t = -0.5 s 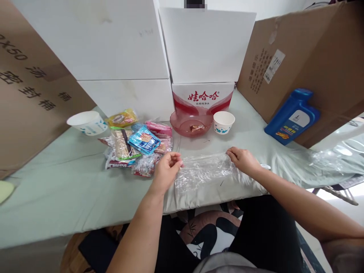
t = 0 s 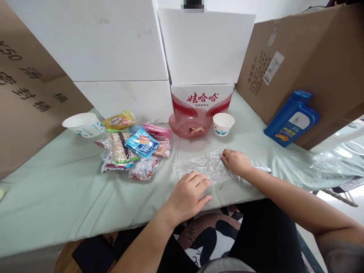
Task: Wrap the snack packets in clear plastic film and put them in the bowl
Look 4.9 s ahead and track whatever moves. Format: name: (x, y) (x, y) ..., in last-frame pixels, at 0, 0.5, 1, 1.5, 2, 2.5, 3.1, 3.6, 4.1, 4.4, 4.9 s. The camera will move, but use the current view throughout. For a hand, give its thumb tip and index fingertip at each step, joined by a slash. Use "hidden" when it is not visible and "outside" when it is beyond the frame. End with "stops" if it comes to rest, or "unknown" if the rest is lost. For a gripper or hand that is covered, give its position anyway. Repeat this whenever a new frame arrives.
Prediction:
clear plastic film: (202, 166) (210, 164) (208, 166) (212, 167) (213, 171) (215, 172) (225, 178) (227, 180) (226, 177) (224, 173) (226, 174)
left hand: (208, 196)/(211, 186) (208, 198)/(211, 189) (207, 196)/(207, 191) (180, 189)/(185, 192) (183, 173)/(184, 173) (189, 169)/(187, 164) (211, 193)/(212, 181) (219, 206)/(223, 200) (215, 201)/(224, 191) (218, 203)/(226, 194) (217, 198)/(222, 189)
right hand: (223, 155)/(224, 156) (235, 143)/(235, 143) (249, 160)/(246, 157) (248, 179)/(242, 176) (246, 171)/(242, 167) (241, 169)/(239, 160) (256, 199)/(249, 188) (239, 178)/(230, 177) (214, 163)/(215, 160) (221, 151)/(222, 148) (230, 206)/(220, 191)

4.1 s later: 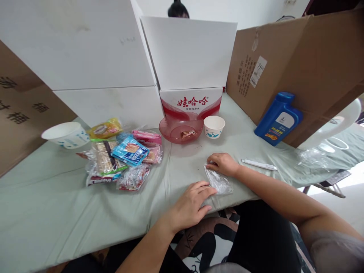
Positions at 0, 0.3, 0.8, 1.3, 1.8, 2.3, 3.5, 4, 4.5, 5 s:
clear plastic film: (218, 180) (217, 176) (219, 177) (214, 173) (211, 170) (207, 176) hidden hidden hidden hidden
blue snack packet: (130, 150) (130, 150) (130, 150) (130, 150) (130, 150) (130, 150) (130, 150) (153, 162) (204, 171) (203, 172)
clear plastic film: hidden hidden hidden hidden hidden hidden hidden (149, 164) (204, 170) (203, 171)
left hand: (208, 206)/(217, 195) (211, 208)/(219, 198) (210, 203)/(215, 193) (209, 202)/(212, 184) (211, 200)/(212, 180) (207, 196)/(209, 185) (211, 199)/(209, 185) (207, 197)/(208, 189) (204, 189)/(209, 177) (201, 187)/(201, 173)
right hand: (207, 167)/(208, 164) (213, 154)/(214, 151) (223, 210)/(213, 195) (217, 166)/(214, 167) (214, 162)/(215, 161) (210, 181)/(202, 171) unknown

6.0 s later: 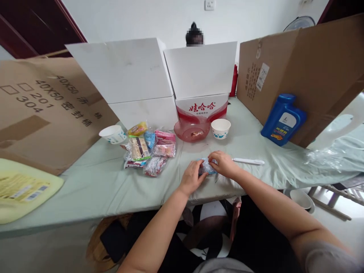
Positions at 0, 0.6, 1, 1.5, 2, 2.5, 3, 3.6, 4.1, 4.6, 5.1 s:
blue snack packet: (208, 166) (205, 165) (203, 166) (203, 167) (202, 165) (203, 167) (203, 167) (207, 167) (222, 149) (189, 131) (189, 131)
clear plastic film: (208, 166) (204, 166) (196, 163) (205, 165) (203, 165) (202, 178) (201, 179) (203, 184) (203, 177) (201, 169) (198, 161)
left hand: (207, 171)/(204, 162) (207, 171)/(205, 164) (191, 163)/(187, 163) (175, 167)/(180, 166) (192, 167)/(196, 169) (186, 181)/(191, 177) (191, 173)/(187, 160) (195, 193)/(194, 166) (195, 195)/(194, 167) unknown
right hand: (211, 162)/(209, 161) (208, 167)/(205, 167) (207, 170)/(203, 165) (234, 157)/(231, 160) (215, 164)/(213, 166) (218, 179)/(219, 178) (214, 162)/(214, 156) (210, 168)/(208, 158) (222, 152)/(222, 149) (196, 130)/(196, 127) (211, 179)/(211, 170)

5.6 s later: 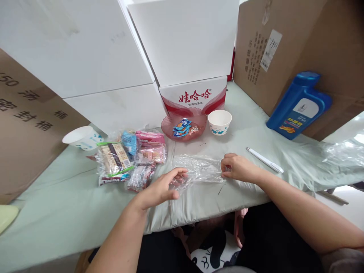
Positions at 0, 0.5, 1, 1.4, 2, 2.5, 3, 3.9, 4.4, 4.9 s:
clear plastic film: (200, 170) (203, 170) (204, 168) (204, 166) (201, 171) (205, 170) (203, 173) (203, 170) (202, 169) (208, 167)
left hand: (181, 193)/(188, 172) (184, 204)/(195, 187) (189, 225)/(197, 181) (183, 176)/(182, 178) (176, 169)/(172, 177) (193, 178)/(193, 168) (196, 186)/(198, 168) (171, 176)/(171, 176) (172, 168)/(172, 167) (180, 175)/(185, 170)
right hand: (223, 175)/(222, 172) (234, 151)/(235, 149) (228, 151)/(227, 152) (227, 152)/(228, 154) (226, 158)/(226, 159) (226, 158)/(228, 157) (213, 185)/(208, 163) (235, 161)/(234, 164) (231, 158)/(232, 158) (233, 159)/(233, 159)

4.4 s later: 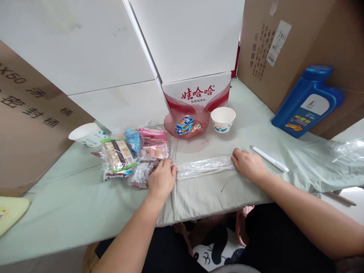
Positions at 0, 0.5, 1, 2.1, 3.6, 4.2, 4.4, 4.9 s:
clear plastic film: (204, 167) (211, 165) (222, 181) (218, 176) (218, 175) (214, 144) (218, 115) hidden
left hand: (174, 165)/(174, 164) (182, 172)/(187, 167) (225, 220)/(235, 199) (205, 186)/(214, 177) (213, 195)/(219, 186) (204, 182)/(205, 183) (204, 183)/(205, 183) (206, 186)/(208, 186)
right hand: (234, 156)/(235, 156) (236, 157)/(237, 157) (244, 186)/(228, 185) (215, 160)/(210, 157) (221, 161)/(219, 160) (220, 147)/(216, 147) (223, 112)/(219, 112) (161, 164)/(152, 147)

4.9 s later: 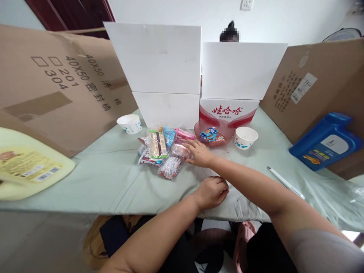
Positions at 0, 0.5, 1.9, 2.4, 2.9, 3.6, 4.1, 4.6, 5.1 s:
pale pink snack packet: (180, 151) (214, 166) (233, 187) (236, 186) (233, 183) (233, 180) (233, 177) (236, 179) (232, 180)
clear plastic film: (179, 150) (212, 165) (233, 185) (236, 185) (231, 178) (223, 177) (234, 166) (230, 186) (222, 191)
left hand: (226, 190)/(226, 192) (225, 188)/(227, 188) (231, 190)/(234, 179) (228, 184)/(232, 177) (214, 169)/(215, 169) (211, 168)/(213, 168) (218, 177)/(223, 168) (222, 211)/(223, 212) (218, 203)/(217, 171)
right hand: (187, 162)/(183, 145) (221, 173)/(213, 161) (247, 184)/(237, 181) (245, 180)/(242, 172) (253, 171)/(249, 171) (244, 177)/(240, 173) (239, 180)/(238, 168) (254, 191)/(250, 194) (236, 188)/(229, 171)

